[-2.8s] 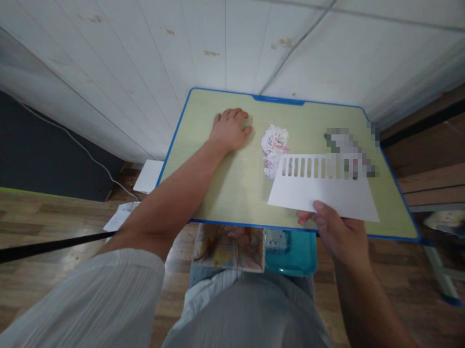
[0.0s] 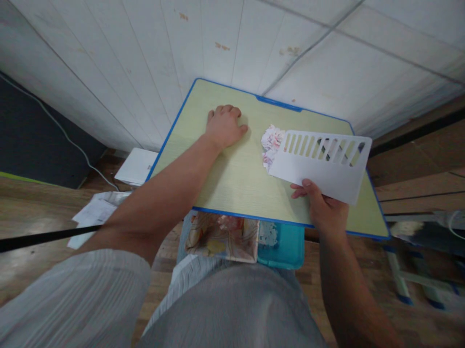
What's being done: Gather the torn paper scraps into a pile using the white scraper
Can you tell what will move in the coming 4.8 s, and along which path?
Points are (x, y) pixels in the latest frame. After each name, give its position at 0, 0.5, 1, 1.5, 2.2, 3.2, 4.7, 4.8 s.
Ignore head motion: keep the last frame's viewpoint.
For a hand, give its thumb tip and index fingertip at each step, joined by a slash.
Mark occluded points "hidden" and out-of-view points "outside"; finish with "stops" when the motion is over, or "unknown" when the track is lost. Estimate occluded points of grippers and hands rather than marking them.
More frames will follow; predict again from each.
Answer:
white slotted plastic scraper: (320, 164) (326, 166) (330, 173) (336, 187) (309, 197) (334, 173) (325, 177) (327, 178)
right hand: (302, 178)/(297, 196) (307, 179)/(307, 187) (312, 186)/(315, 193) (321, 203)/(323, 211) (295, 211)/(293, 227) (314, 182)/(319, 187) (312, 190)/(317, 192) (313, 191)/(319, 193)

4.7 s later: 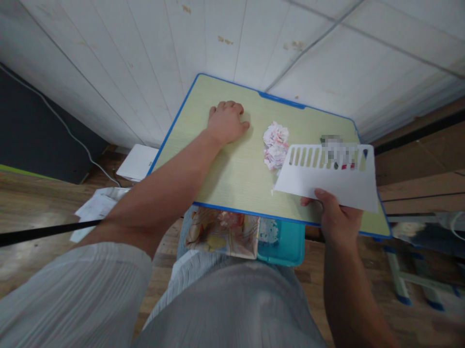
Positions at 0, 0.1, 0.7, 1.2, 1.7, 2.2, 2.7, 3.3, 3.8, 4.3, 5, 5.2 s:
white slotted plastic scraper: (328, 175) (330, 176) (337, 180) (331, 190) (331, 189) (320, 175) (321, 180) (318, 184) (316, 187) (338, 173) (337, 169) (336, 169)
right hand: (314, 188)/(318, 191) (315, 189)/(321, 192) (323, 193)/(327, 197) (323, 203)/(327, 202) (323, 202)/(329, 199) (307, 190)/(305, 206) (312, 194)/(313, 212) (311, 196)/(311, 213) (310, 198)/(315, 204) (324, 185)/(328, 183) (323, 181)/(326, 181) (321, 180)/(322, 182)

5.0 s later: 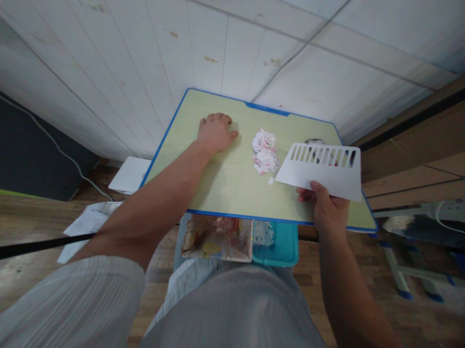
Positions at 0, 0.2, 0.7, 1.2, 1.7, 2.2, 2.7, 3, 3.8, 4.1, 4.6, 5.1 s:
white slotted plastic scraper: (321, 170) (320, 170) (319, 171) (324, 174) (309, 187) (320, 174) (317, 176) (315, 187) (321, 162) (316, 154) (322, 164) (312, 167)
left hand: (234, 132)/(233, 123) (234, 132)/(233, 123) (234, 132)/(233, 123) (235, 132)/(234, 122) (234, 132)/(233, 121) (234, 132)/(233, 123) (234, 133)/(233, 123) (234, 132)/(233, 123) (230, 133)/(228, 125) (228, 130)/(226, 124) (222, 125)/(219, 125) (217, 148)/(212, 142)
right hand: (309, 181)/(313, 181) (308, 181)/(310, 183) (307, 180)/(309, 183) (310, 182)/(312, 187) (304, 197)/(311, 209) (312, 187)/(314, 186) (307, 188)/(310, 195) (310, 199)/(313, 202) (309, 174)/(312, 176) (305, 160)/(304, 162) (309, 175)/(307, 173) (301, 170)/(301, 167)

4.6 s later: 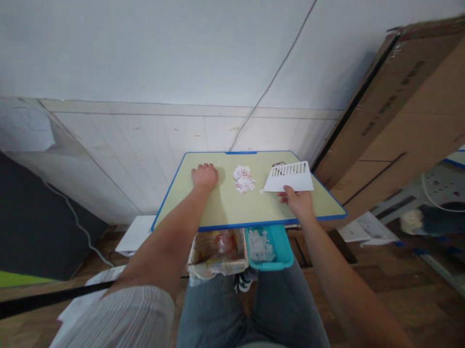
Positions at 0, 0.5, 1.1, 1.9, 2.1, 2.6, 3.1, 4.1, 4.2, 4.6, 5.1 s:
white slotted plastic scraper: (289, 177) (285, 182) (287, 186) (290, 194) (291, 191) (289, 197) (281, 167) (269, 166) (264, 163) (260, 163) (265, 164)
pile of torn paper scraps: (243, 179) (243, 179) (243, 179) (243, 179) (243, 179) (243, 179) (243, 179) (241, 176) (239, 176) (234, 178) (227, 175)
left hand: (213, 170)/(212, 171) (212, 185)/(208, 183) (212, 178)/(208, 175) (212, 169)/(211, 166) (214, 168)/(213, 166) (215, 169)/(215, 166) stops
right hand: (283, 187)/(283, 187) (278, 186)/(279, 184) (282, 193)/(286, 196) (288, 200)/(292, 211) (288, 199)/(292, 211) (289, 201)/(294, 212) (274, 176)/(277, 177) (266, 173)/(265, 173) (260, 170)/(259, 171) (254, 170)/(254, 173) (256, 172)/(259, 180)

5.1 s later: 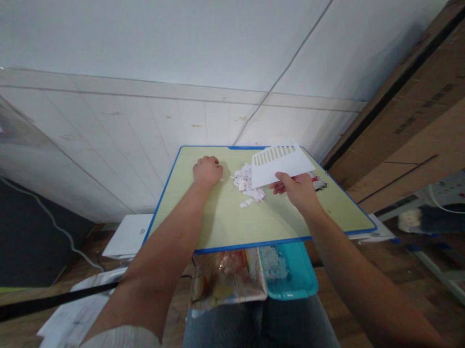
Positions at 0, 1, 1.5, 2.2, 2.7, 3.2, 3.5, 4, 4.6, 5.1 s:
white slotted plastic scraper: (280, 164) (299, 177) (296, 186) (302, 203) (305, 200) (284, 180) (279, 177) (271, 184) (284, 186) (282, 193)
right hand: (270, 173)/(272, 182) (287, 191)/(290, 198) (289, 200)/(292, 210) (300, 211)/(307, 224) (305, 212)/(310, 212) (274, 195)/(279, 201) (268, 192)/(273, 200) (263, 197)/(269, 204) (275, 202)/(280, 215) (274, 207)/(280, 220)

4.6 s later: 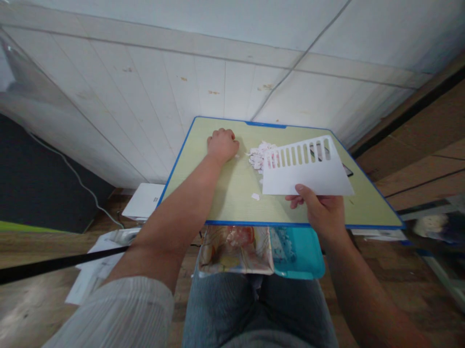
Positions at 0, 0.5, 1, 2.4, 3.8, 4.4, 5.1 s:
white slotted plastic scraper: (305, 167) (302, 174) (326, 173) (306, 191) (317, 181) (326, 184) (318, 180)
right hand: (292, 183)/(295, 198) (290, 188)/(294, 202) (310, 186)/(310, 196) (294, 204)/(298, 224) (308, 195)/(313, 209) (319, 194)/(324, 201) (312, 189)/(320, 207)

